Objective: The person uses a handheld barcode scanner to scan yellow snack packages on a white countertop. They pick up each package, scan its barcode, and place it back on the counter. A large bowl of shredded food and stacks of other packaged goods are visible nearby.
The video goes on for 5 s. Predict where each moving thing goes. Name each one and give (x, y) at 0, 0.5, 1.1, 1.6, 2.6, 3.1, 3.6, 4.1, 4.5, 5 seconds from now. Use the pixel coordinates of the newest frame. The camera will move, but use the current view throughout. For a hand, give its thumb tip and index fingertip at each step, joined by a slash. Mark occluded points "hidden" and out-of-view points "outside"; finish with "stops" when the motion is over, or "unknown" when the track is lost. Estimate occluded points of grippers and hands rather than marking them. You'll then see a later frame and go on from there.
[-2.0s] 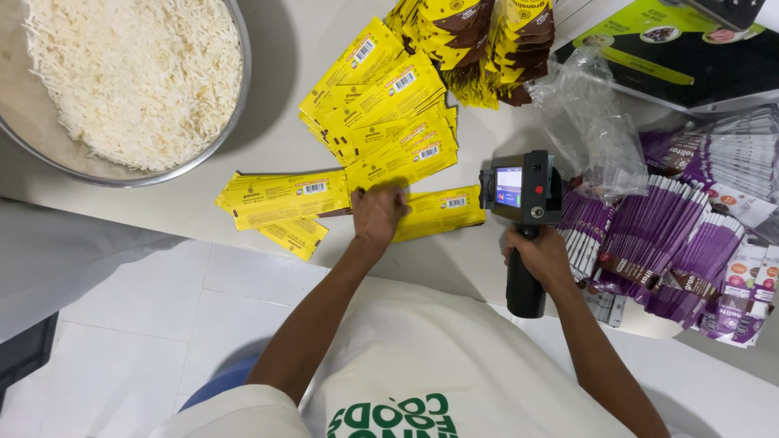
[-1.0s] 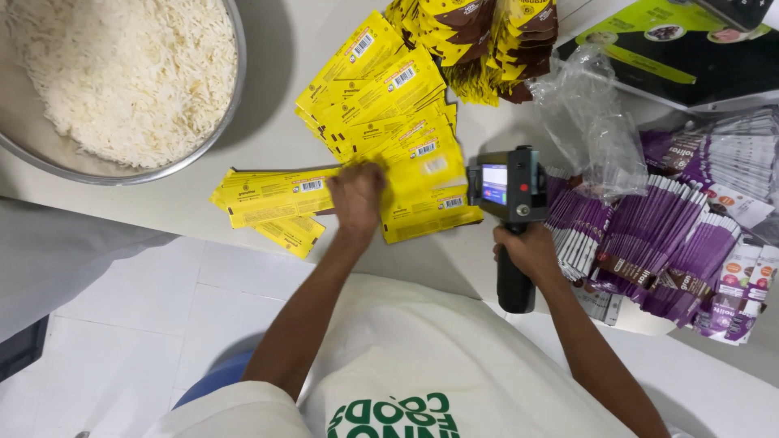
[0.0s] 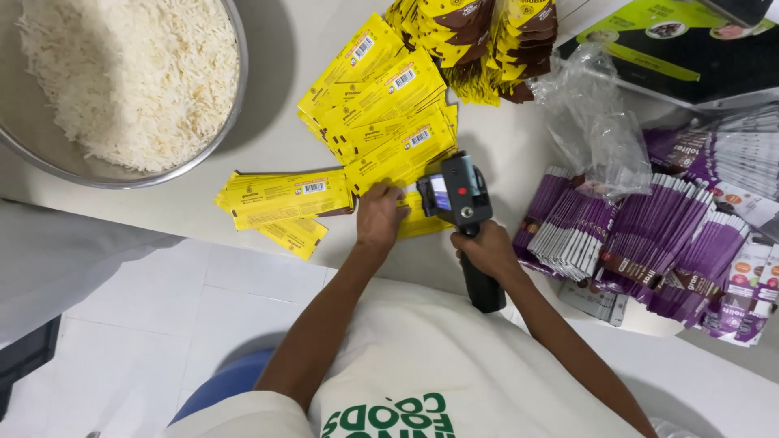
black handheld scanner: (465, 213) (525, 204) (467, 215) (516, 208) (510, 211) (516, 211) (521, 213) (524, 217) stops
stack of yellow snack packages: (286, 197) (286, 197) (286, 197) (286, 197) (288, 196) (289, 193) (277, 161) stops
yellow snack package: (420, 214) (430, 209) (401, 162) hidden hidden hidden hidden hidden hidden hidden
yellow snack package: hidden hidden (419, 215) (406, 157) (406, 159) (406, 159) (406, 159) (406, 159) hidden hidden
yellow snack package: hidden hidden hidden (434, 212) (434, 212) (434, 212) (434, 212) (437, 210) (421, 168) (407, 125)
left hand: (408, 210)/(402, 197) (404, 210)/(401, 203) (408, 212)/(404, 200) (395, 182)/(391, 155) (300, 213)/(292, 170) (308, 214)/(306, 168) (348, 185)/(348, 160) (415, 216)/(413, 201) (393, 172)/(391, 168) (404, 148)/(407, 134)
right hand: (452, 239)/(460, 246) (505, 231)/(505, 244) (454, 243)/(462, 249) (491, 234)/(499, 239) (479, 240)/(496, 234) (484, 241)/(503, 230) (493, 239)/(501, 250) (499, 243)/(507, 256) (506, 249)/(514, 258) (503, 248)/(512, 258)

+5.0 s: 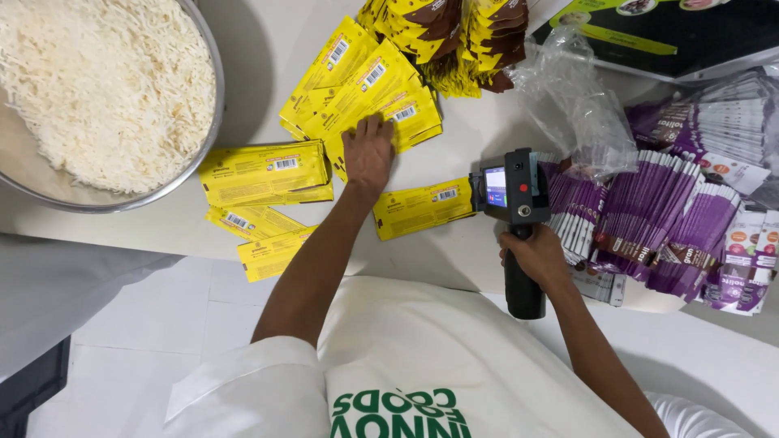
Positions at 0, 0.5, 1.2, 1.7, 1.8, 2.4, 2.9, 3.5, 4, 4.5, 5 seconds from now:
black handheld scanner: (516, 209) (458, 208) (514, 200) (457, 207) (469, 204) (488, 202) (485, 202) (509, 201) (454, 206) (513, 201) (516, 206)
yellow snack package: (424, 208) (424, 208) (422, 204) (380, 150) (380, 150) hidden hidden hidden hidden hidden hidden
yellow snack package: hidden hidden hidden (412, 212) (412, 212) (376, 153) (376, 154) (376, 154) hidden hidden hidden
yellow snack package: hidden hidden hidden hidden hidden (421, 208) (421, 208) (420, 204) (379, 160) stops
left hand: (389, 148)/(391, 134) (398, 210)/(392, 200) (385, 197)/(381, 195) (399, 210)/(392, 201) (398, 210)/(392, 202) (385, 192)/(379, 180) (399, 209)/(394, 199) (391, 198)/(387, 193) (397, 210)/(391, 202) (395, 210)/(388, 201) (391, 207)/(384, 204)
right hand: (493, 239)/(503, 248) (447, 233)/(454, 243) (494, 225)/(497, 237) (446, 235)/(455, 241) (457, 230)/(466, 237) (471, 229)/(477, 239) (468, 228)/(475, 236) (490, 230)/(494, 241) (442, 234)/(450, 241) (492, 231)/(496, 232) (494, 235)/(498, 244)

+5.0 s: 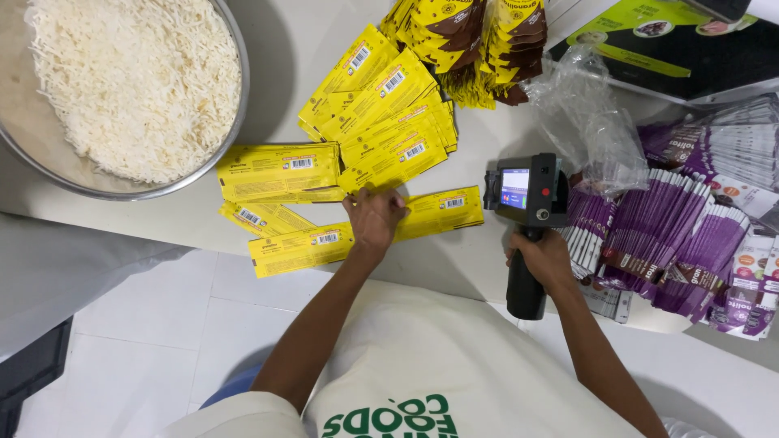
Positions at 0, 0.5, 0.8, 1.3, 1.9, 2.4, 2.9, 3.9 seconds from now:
black handheld scanner: (528, 214) (463, 215) (494, 211) (461, 214) (485, 212) (474, 214) (511, 210) (484, 211)
yellow snack package: (432, 212) (395, 161) (395, 161) hidden hidden hidden hidden hidden
yellow snack package: hidden (420, 216) (429, 214) (393, 164) hidden hidden hidden hidden
yellow snack package: hidden hidden hidden (418, 219) (391, 180) (394, 164) (394, 164) hidden
yellow snack package: hidden hidden hidden hidden (425, 215) (425, 215) (433, 211) (393, 155)
left hand: (402, 210)/(396, 207) (407, 213)/(402, 203) (405, 211)/(401, 206) (408, 218)/(401, 208) (403, 201)/(396, 184) (410, 209)/(407, 193) (408, 208)/(408, 203) (410, 214)/(408, 201)
right hand: (505, 242)/(508, 251) (454, 241)/(462, 247) (475, 234)/(484, 241) (453, 243)/(460, 250) (464, 238)/(472, 246) (458, 240)/(465, 248) (491, 235)/(492, 235) (466, 236)/(475, 242)

